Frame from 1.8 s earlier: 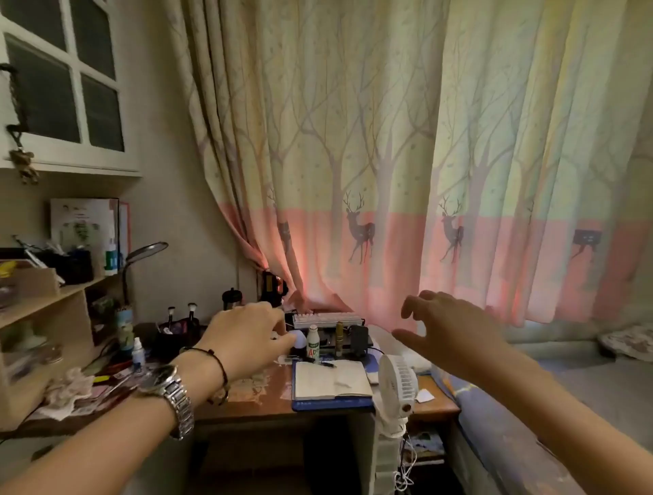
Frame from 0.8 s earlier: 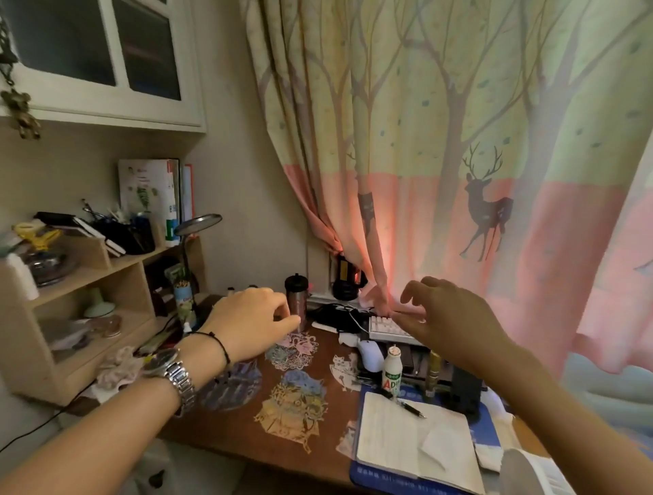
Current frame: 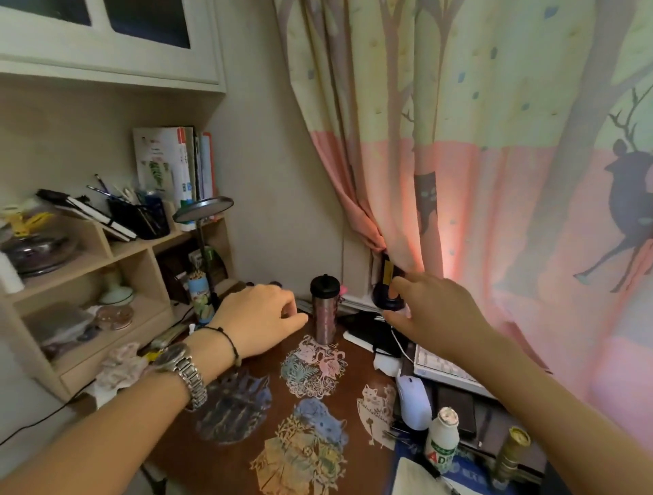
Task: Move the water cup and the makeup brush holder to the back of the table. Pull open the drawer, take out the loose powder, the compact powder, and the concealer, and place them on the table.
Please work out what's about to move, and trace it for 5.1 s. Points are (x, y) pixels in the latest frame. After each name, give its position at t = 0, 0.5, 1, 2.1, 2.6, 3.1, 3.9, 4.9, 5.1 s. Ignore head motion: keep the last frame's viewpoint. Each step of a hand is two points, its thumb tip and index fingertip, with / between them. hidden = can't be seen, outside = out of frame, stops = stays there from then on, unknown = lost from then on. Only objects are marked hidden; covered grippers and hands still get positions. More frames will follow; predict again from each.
white desk drawer: hidden hidden hidden hidden (92, 451) (92, 451) (117, 433) (105, 439) (98, 444)
left hand: (312, 308)/(298, 312) (292, 278)/(283, 281) (255, 270)/(251, 273) (195, 393)/(195, 385) (77, 432)/(79, 423) (65, 440)/(67, 435) (103, 426)/(102, 418) (84, 444)/(80, 441) (77, 450)/(71, 446)
right hand: (379, 302)/(389, 288) (325, 278)/(335, 268) (274, 269)/(286, 261) (218, 402)/(229, 391) (91, 431)/(107, 415) (72, 434)/(80, 418) (93, 424)/(92, 412) stops

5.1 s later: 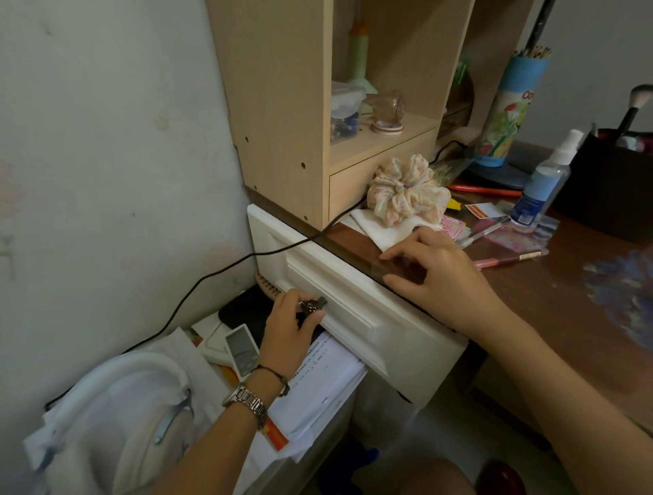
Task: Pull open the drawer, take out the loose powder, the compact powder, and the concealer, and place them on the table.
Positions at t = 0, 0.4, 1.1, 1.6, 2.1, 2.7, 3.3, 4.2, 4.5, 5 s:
white desk drawer: (342, 309) (318, 323) (297, 353) (262, 391) (260, 397) (282, 382) stops
round pink and blue loose powder jar: hidden hidden (332, 377) (332, 377) (332, 377) (347, 338) (352, 332) (571, 305) (599, 312) (592, 310)
left hand: (322, 309)/(316, 300) (297, 313)/(281, 294) (281, 316)/(277, 306) (240, 350)/(240, 334) (230, 356)/(228, 333) (353, 337)/(351, 293) (357, 352)/(353, 298) (583, 320)/(547, 255) (615, 324)/(578, 263) (623, 321)/(589, 254)
right hand: (386, 275)/(381, 253) (383, 262)/(384, 232) (320, 365)/(310, 338) (270, 411)/(264, 374) (258, 435)/(255, 390) (454, 326)/(445, 286) (483, 337)/(475, 301) outside outside outside

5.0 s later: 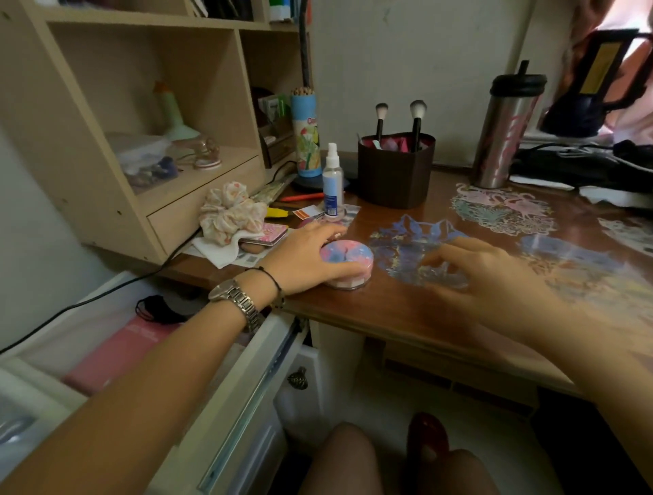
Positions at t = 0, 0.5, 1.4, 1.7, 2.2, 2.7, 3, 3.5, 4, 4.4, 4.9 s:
round gold compact: (168, 392) (168, 392) (171, 389) (174, 380) (219, 318) (278, 310) (312, 297) (403, 231) (420, 218) stops
left hand: (364, 264)/(349, 226) (218, 270)/(215, 253) (160, 415)/(194, 361) (171, 402)/(197, 353) (212, 340)/(233, 288) (273, 338)/(290, 276) (303, 325)/(318, 264) (342, 247)/(346, 224) (329, 224)/(329, 218) (327, 226)/(329, 221) (303, 231)/(304, 224)
right hand: (426, 284)/(418, 262) (300, 290)/(294, 269) (226, 318)/(224, 295) (230, 318)/(226, 296) (237, 339)/(238, 279) (278, 339)/(273, 274) (308, 325)/(311, 259) (397, 248)/(415, 212) (412, 227)/(437, 208) (406, 227)/(429, 210) (409, 225)/(430, 203)

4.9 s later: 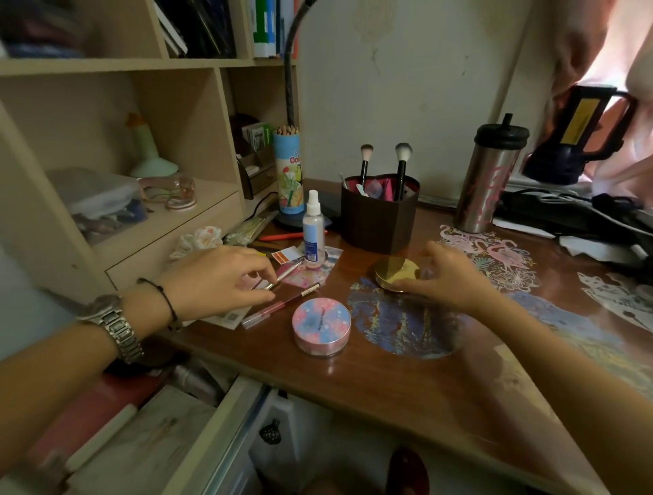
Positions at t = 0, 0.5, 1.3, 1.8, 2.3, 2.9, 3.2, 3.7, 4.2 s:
white rectangular concealer case: (102, 437) (102, 437) (108, 430) (106, 426) (137, 401) (225, 407) (272, 401) (433, 327) (570, 327)
left hand: (277, 294)/(279, 283) (180, 344)/(191, 321) (105, 443)/(110, 411) (97, 433)/(109, 409) (121, 407)/(140, 378) (214, 409)/(235, 379) (261, 398)/(278, 373) (369, 324)/(382, 317) (439, 324)/(442, 311)
right hand: (390, 283)/(412, 257) (307, 316)/(315, 255) (180, 424)/(179, 358) (168, 430)/(172, 361) (189, 419)/(179, 363) (242, 423)/(231, 376) (293, 416)/(281, 375) (459, 355)/(456, 312) (595, 354)/(598, 319)

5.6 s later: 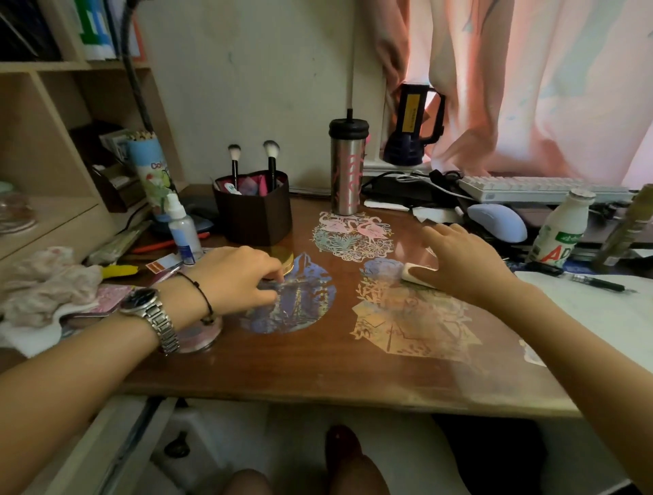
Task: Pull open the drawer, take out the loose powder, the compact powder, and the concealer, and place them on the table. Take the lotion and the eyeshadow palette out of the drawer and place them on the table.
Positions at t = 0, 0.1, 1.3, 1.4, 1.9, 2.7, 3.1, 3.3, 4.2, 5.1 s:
lilac lotion bottle: (87, 410) (87, 410) (87, 410) (87, 410) (87, 410) (60, 422) outside outside (171, 351) (450, 312)
left hand: (284, 291)/(285, 278) (268, 292)/(271, 278) outside outside (23, 441)/(39, 396) (33, 436)/(41, 407) outside outside (150, 321)/(166, 317) (307, 298)/(302, 282)
right hand: (405, 268)/(416, 242) (379, 265)/(384, 233) (54, 390)/(41, 347) (59, 396)/(47, 354) (29, 424)/(18, 388) (51, 419)/(39, 389) (19, 437)/(12, 393) (5, 444)/(2, 383) (167, 390)/(171, 319) (430, 332)/(448, 293)

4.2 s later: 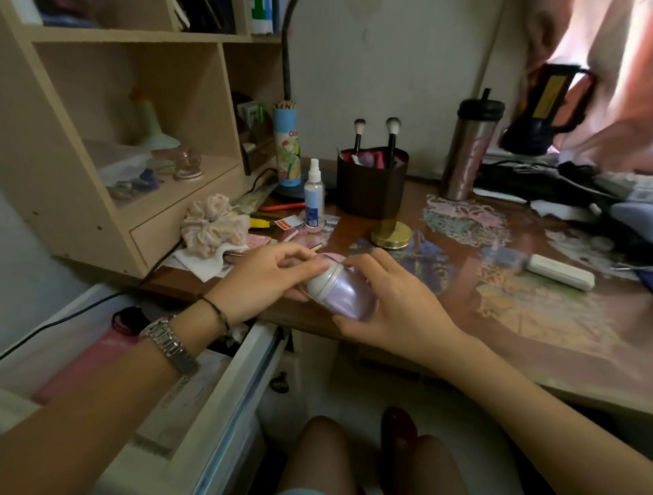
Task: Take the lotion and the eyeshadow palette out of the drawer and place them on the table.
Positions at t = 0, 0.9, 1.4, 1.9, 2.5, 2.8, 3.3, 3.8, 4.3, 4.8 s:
lilac lotion bottle: (341, 290) (618, 305) outside outside outside hidden hidden hidden hidden hidden
white marbled eyeshadow palette: (184, 403) (184, 403) (184, 403) (184, 403) (184, 403) (184, 403) (184, 403) (184, 403) (179, 390) (175, 378)
left hand: (326, 261)/(329, 262) (444, 269)/(435, 255) (461, 275)/(453, 260) (446, 271)/(438, 258) (336, 264)/(326, 255) (244, 282)/(235, 272) (158, 328)/(156, 317) (177, 394)/(171, 351) (171, 407)/(175, 353) (159, 373)/(171, 334)
right hand: (334, 322)/(338, 263) (583, 322)/(604, 288) (622, 344)/(644, 316) (618, 324)/(645, 295) (457, 285)/(465, 256) (341, 281)/(343, 253) (234, 329)/(231, 298) (225, 350)/(220, 317) stops

